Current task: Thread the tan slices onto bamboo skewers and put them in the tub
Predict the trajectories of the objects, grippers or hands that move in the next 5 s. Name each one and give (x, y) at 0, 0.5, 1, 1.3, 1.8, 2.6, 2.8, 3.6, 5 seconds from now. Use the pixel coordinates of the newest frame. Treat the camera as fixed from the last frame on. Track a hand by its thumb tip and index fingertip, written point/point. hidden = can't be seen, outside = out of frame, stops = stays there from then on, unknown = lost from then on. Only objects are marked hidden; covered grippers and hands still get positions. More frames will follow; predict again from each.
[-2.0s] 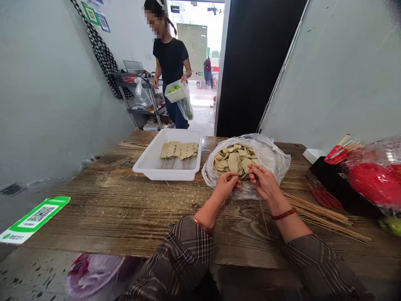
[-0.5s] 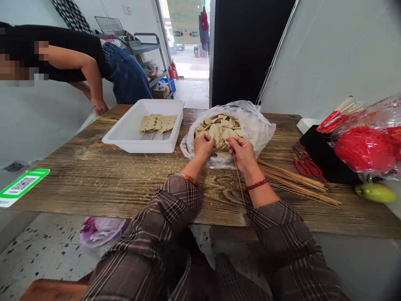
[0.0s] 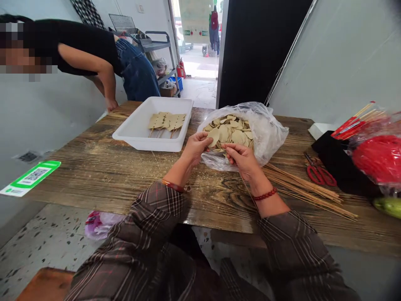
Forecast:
bamboo skewer: (243, 177) (235, 167) (233, 167) (233, 167) (233, 167) (234, 167) (233, 166) (231, 166) (220, 158)
tan slice: (213, 137) (210, 140) (210, 140) (210, 140) (211, 142) (212, 143) (213, 143) (216, 145) (203, 144)
left hand: (215, 140)/(212, 137) (212, 143)/(209, 137) (211, 143)/(210, 137) (210, 142)/(209, 137) (212, 144)/(212, 141) (214, 144)/(213, 141) (213, 144)/(212, 141) (214, 144)/(214, 143) (206, 133)/(204, 141)
right hand: (224, 149)/(221, 147) (220, 155)/(216, 153) (220, 156)/(215, 153) (220, 156)/(215, 153) (220, 156)/(214, 154) (221, 155)/(217, 156) (221, 156)/(216, 156) (221, 155)/(216, 155) (218, 156)/(213, 156)

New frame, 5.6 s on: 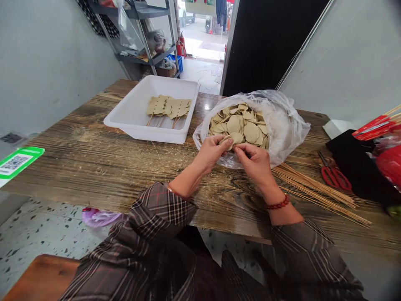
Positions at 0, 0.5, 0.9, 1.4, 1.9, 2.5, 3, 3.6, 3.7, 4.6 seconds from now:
bamboo skewer: (237, 150) (259, 138) (264, 136) (261, 135) (247, 142) (242, 158) stops
tan slice: (231, 141) (257, 126) (262, 125) (260, 124) (243, 132) (234, 150) stops
tan slice: hidden hidden hidden (231, 123) (223, 133) (216, 130) (217, 130) stops
left hand: (236, 139)/(232, 146) (220, 133)/(221, 133) (230, 126)/(225, 127) (231, 121)/(226, 121) (227, 137)/(222, 128) (218, 135)/(217, 126) (219, 135)/(218, 127) (215, 137)/(220, 128) (215, 137)/(220, 129) (221, 138)/(222, 129)
right hand: (235, 149)/(230, 152) (260, 133)/(255, 134) (263, 131)/(255, 132) (261, 132)/(253, 133) (246, 139)/(240, 142) (241, 159)/(236, 158) stops

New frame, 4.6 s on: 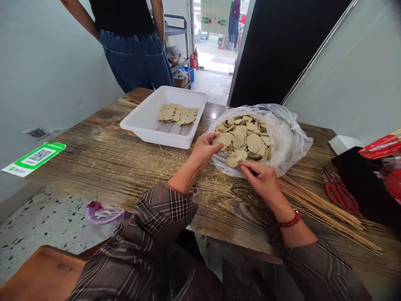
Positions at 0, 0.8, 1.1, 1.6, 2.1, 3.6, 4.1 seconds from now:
bamboo skewer: (242, 166) (242, 164) (241, 164) (242, 164) (241, 163) (243, 162) (267, 149)
tan slice: (237, 158) (236, 157) (236, 157) (237, 156) (237, 156) (240, 156) (264, 142)
tan slice: (223, 140) (225, 142) (225, 142) (228, 144) (228, 143) (233, 148) (263, 132)
left hand: (224, 146)/(226, 138) (227, 143)/(224, 140) (226, 144)/(226, 140) (228, 144)/(227, 137) (233, 146)/(233, 139) (237, 147)/(236, 147) (222, 142)/(224, 141)
right hand: (242, 167)/(236, 166) (242, 168)/(237, 165) (242, 168)/(237, 166) (242, 166)/(237, 165) (241, 166)/(236, 166) (245, 164)/(240, 164) (269, 151)/(263, 150)

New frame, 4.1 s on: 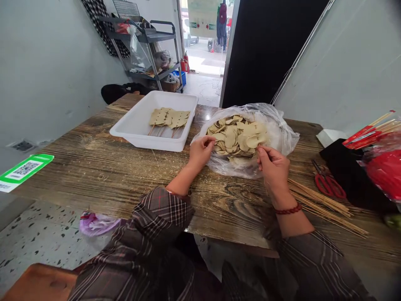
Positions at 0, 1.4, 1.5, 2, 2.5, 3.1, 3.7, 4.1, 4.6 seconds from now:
bamboo skewer: (258, 147) (258, 144) (259, 144) (256, 146) (234, 162) stops
tan slice: (254, 140) (255, 139) (256, 139) (254, 140) (230, 158) stops
tan slice: (253, 131) (253, 130) (254, 129) (251, 131) (223, 150) stops
tan slice: hidden hidden hidden (225, 133) (212, 134) (210, 133) (212, 134) stops
left hand: (214, 143)/(216, 142) (229, 133)/(233, 131) (231, 136)/(235, 133) (223, 129)/(220, 129) (209, 134)/(207, 132) (206, 132)/(204, 130) (209, 134)/(207, 132) (212, 135)/(209, 133) (208, 135)/(206, 133)
right hand: (259, 149)/(254, 148) (259, 147)/(253, 147) (260, 147)/(253, 147) (258, 148)/(252, 148) (236, 165)/(232, 165) stops

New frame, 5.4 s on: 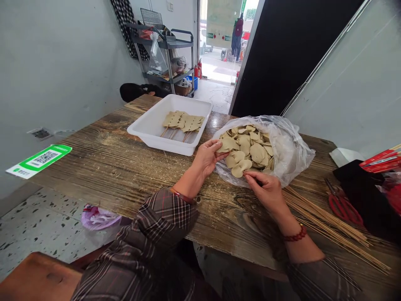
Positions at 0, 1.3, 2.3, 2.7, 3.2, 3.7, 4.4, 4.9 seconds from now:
left hand: (224, 142)/(221, 142) (227, 144)/(223, 145) (231, 149)/(228, 148) (228, 140)/(230, 145) (236, 151)/(230, 149) (236, 150)/(231, 150) (225, 140)/(230, 144) (230, 143)/(239, 140)

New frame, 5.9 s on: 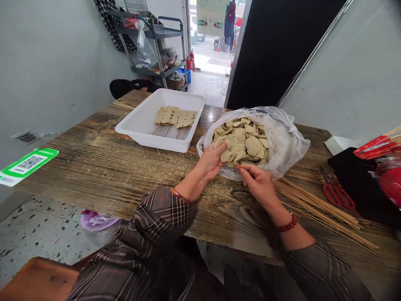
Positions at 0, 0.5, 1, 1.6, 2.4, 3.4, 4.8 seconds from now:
bamboo skewer: (236, 163) (242, 161) (239, 160) (239, 161) (234, 163) (281, 143) (273, 145)
tan slice: (236, 156) (243, 153) (239, 152) (240, 154) (232, 158) (281, 139) (275, 140)
tan slice: (231, 150) (238, 145) (234, 145) (234, 145) (228, 149) (282, 126) (275, 128)
tan slice: (225, 143) (235, 137) (229, 137) (228, 136) (223, 140) (282, 115) (275, 118)
left hand: (231, 142)/(233, 139) (244, 156)/(241, 151) (239, 151)/(236, 146) (241, 151)/(238, 147) (229, 141)/(226, 137) (222, 138)/(220, 138) (226, 161)/(223, 163)
right hand: (240, 169)/(235, 169) (246, 164)/(240, 166) (243, 165)/(238, 168) (244, 165)/(239, 168) (239, 169)/(233, 169) (281, 151)/(273, 148) (275, 152)/(267, 150)

